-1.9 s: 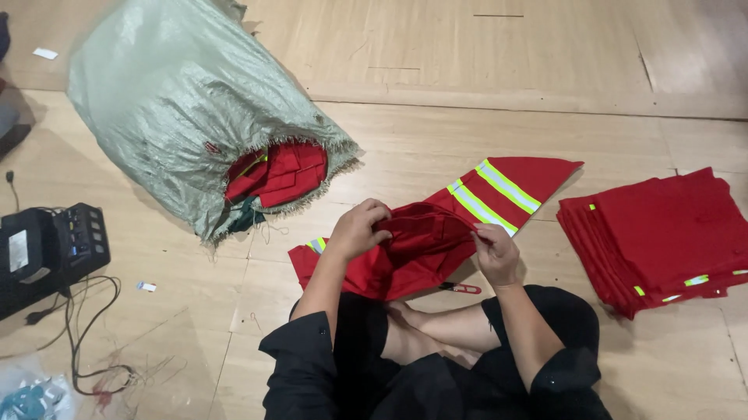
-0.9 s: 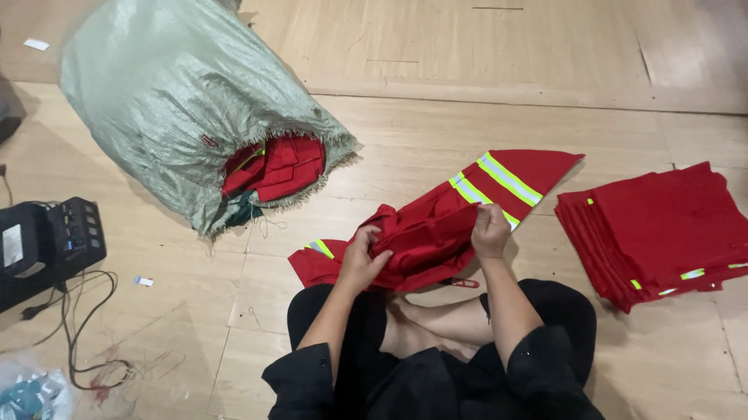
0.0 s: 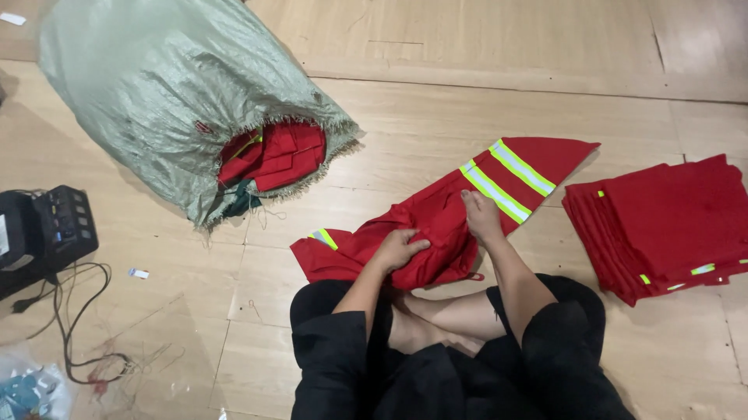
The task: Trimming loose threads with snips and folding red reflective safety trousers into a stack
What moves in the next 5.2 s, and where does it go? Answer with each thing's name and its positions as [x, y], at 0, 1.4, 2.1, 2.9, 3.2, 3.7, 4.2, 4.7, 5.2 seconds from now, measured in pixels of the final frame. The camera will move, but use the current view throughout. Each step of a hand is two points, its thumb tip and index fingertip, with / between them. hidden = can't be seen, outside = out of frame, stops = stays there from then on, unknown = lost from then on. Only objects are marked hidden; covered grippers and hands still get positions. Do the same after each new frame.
red trousers with reflective stripes: [437, 219] [419, 205] stops
red and black thread snips: [475, 276] [426, 225] [435, 229] [428, 237] [429, 235] [429, 231] [444, 214] [439, 220] [434, 227]
left hand: [434, 243]/[429, 238] [411, 228]/[404, 229] [416, 231]/[410, 230] [423, 246]/[422, 240] [427, 241]/[422, 242] [422, 236]/[415, 236] stops
right hand: [464, 193]/[464, 208] [427, 235]/[429, 220] [434, 238]/[441, 229] [429, 242]/[425, 234] [459, 201]/[454, 201] [427, 241]/[436, 232] [437, 225]/[443, 216] [442, 205]/[441, 204] [433, 236]/[441, 230]

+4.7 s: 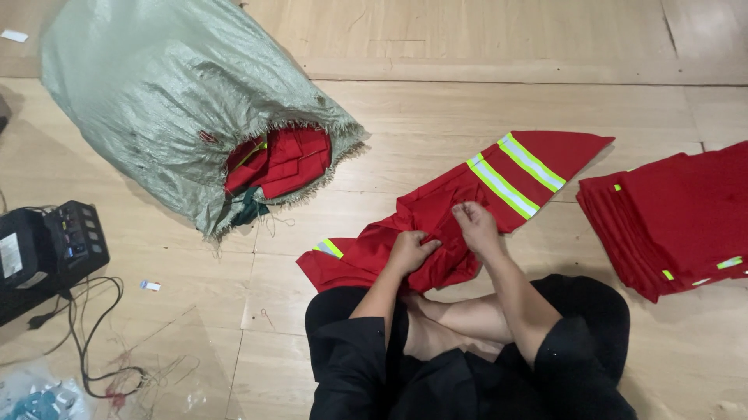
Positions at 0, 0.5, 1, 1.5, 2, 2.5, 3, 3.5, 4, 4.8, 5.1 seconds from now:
red and black thread snips: [455, 227] [450, 233] [467, 223] [476, 209] [453, 234] [451, 228] [450, 230] [450, 233] [449, 231] [451, 217] [444, 238]
right hand: [456, 209]/[454, 209] [449, 242]/[456, 235] [467, 222]/[463, 224] [464, 205]/[461, 209] [454, 243]/[459, 238] [440, 242]/[449, 234] [443, 233]/[442, 227] [449, 241]/[454, 235] [450, 236]/[452, 233] [449, 226]/[455, 213] [442, 246]/[450, 238]

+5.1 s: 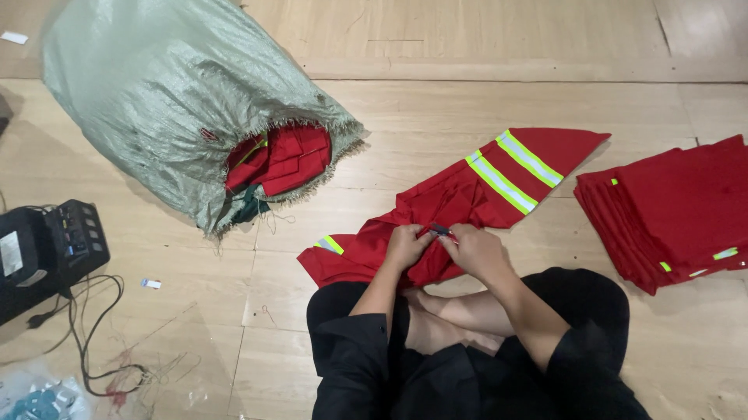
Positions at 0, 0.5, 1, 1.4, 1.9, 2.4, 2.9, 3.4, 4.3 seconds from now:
red and black thread snips: [444, 232] [447, 221] [457, 212] [441, 229] [441, 229] [442, 219] [450, 216] [458, 226] [501, 241]
left hand: [430, 235]/[429, 238] [433, 237]/[429, 239] [435, 240]/[432, 238] [426, 226]/[425, 228] [427, 228]/[424, 234] [431, 232]/[427, 233] [435, 240]/[429, 236] [434, 230]/[438, 224] [434, 236]/[440, 224]
right hand: [442, 240]/[450, 233] [440, 238]/[444, 209] [444, 216]/[445, 212] [439, 239]/[448, 231] [437, 237]/[448, 230] [440, 229]/[445, 222] [439, 220]/[443, 218] [455, 238]/[451, 218] [479, 237]/[514, 215]

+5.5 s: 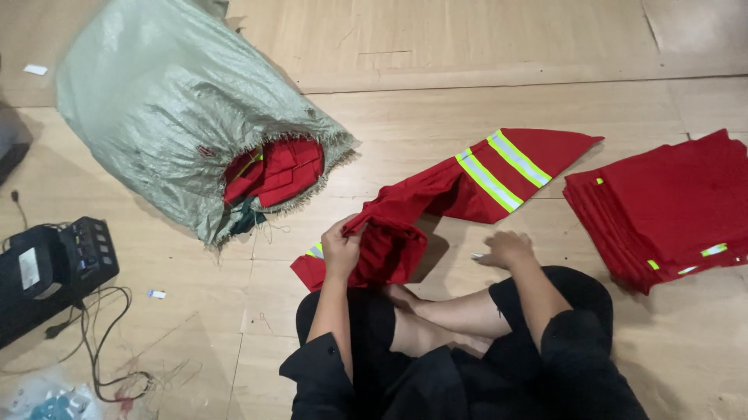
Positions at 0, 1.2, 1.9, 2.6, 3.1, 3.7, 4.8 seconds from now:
red trousers with reflective stripes: [409, 210] [341, 221] [344, 245] [333, 241] [340, 254] [337, 249] [349, 223]
left hand: [368, 223]/[363, 215] [219, 256]/[208, 256] [205, 314]/[198, 316] [192, 325]/[188, 332] [191, 328]/[190, 336] [188, 327]/[186, 330] [202, 312]/[196, 308]
right hand: [476, 259]/[485, 243] [448, 190]/[445, 179] [439, 228]/[445, 228] [474, 194]/[444, 200] [389, 169]/[388, 170] [373, 193]/[375, 191] [447, 112]/[465, 130]

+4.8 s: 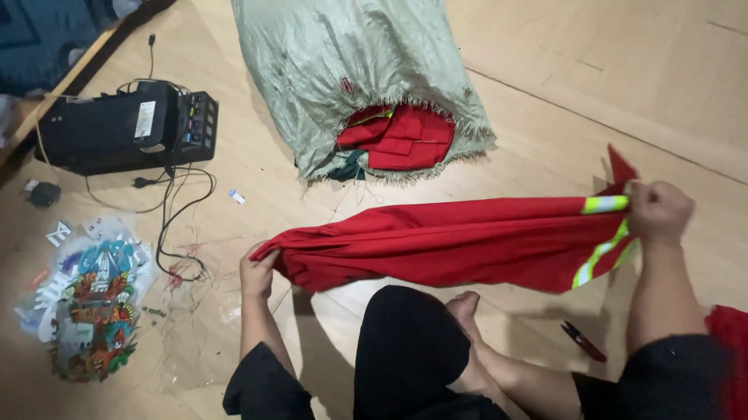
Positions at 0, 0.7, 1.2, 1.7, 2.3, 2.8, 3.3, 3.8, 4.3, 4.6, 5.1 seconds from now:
red trousers with reflective stripes: [462, 241] [455, 235] [443, 234] [431, 237] [450, 270] [487, 255] [477, 252] [469, 254] [436, 244] [432, 240] [432, 233]
left hand: [279, 249]/[275, 242] [308, 231]/[303, 222] [299, 239]/[293, 229] [290, 241]/[284, 232] [291, 243]/[285, 235] [293, 225]/[283, 206] [469, 229]/[468, 215] [461, 224]/[453, 221] [393, 229]/[385, 226] [381, 232]/[375, 228] [389, 235]/[381, 236]
right hand: [638, 178]/[646, 207] [491, 264]/[492, 252] [498, 290]/[502, 294] [546, 209]/[547, 202] [523, 296]/[525, 293] [644, 231]/[652, 243] [526, 239]/[547, 238] [537, 245]/[536, 247] [560, 270]/[576, 257] [598, 287]/[602, 281] [534, 180]/[532, 179]

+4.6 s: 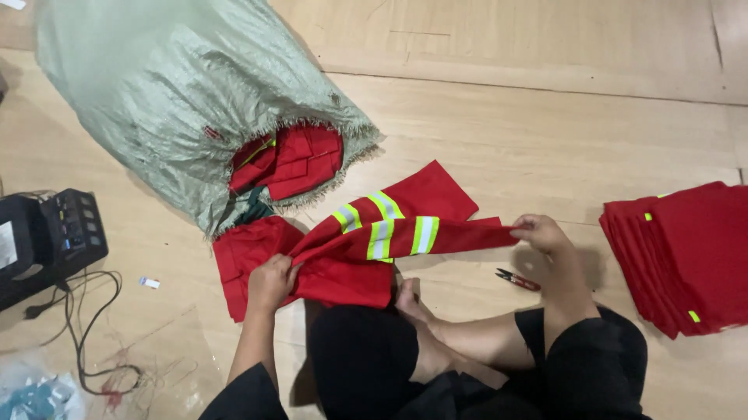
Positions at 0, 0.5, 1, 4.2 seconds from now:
red trousers with reflective stripes: [351, 254] [346, 250] [333, 252] [375, 251]
left hand: [299, 268]/[291, 266] [306, 268]/[299, 272] [285, 264]/[273, 268] [190, 297]/[195, 275]
right hand: [509, 236]/[511, 229] [417, 165]/[415, 165] [424, 168]/[422, 167] [614, 167]/[619, 169]

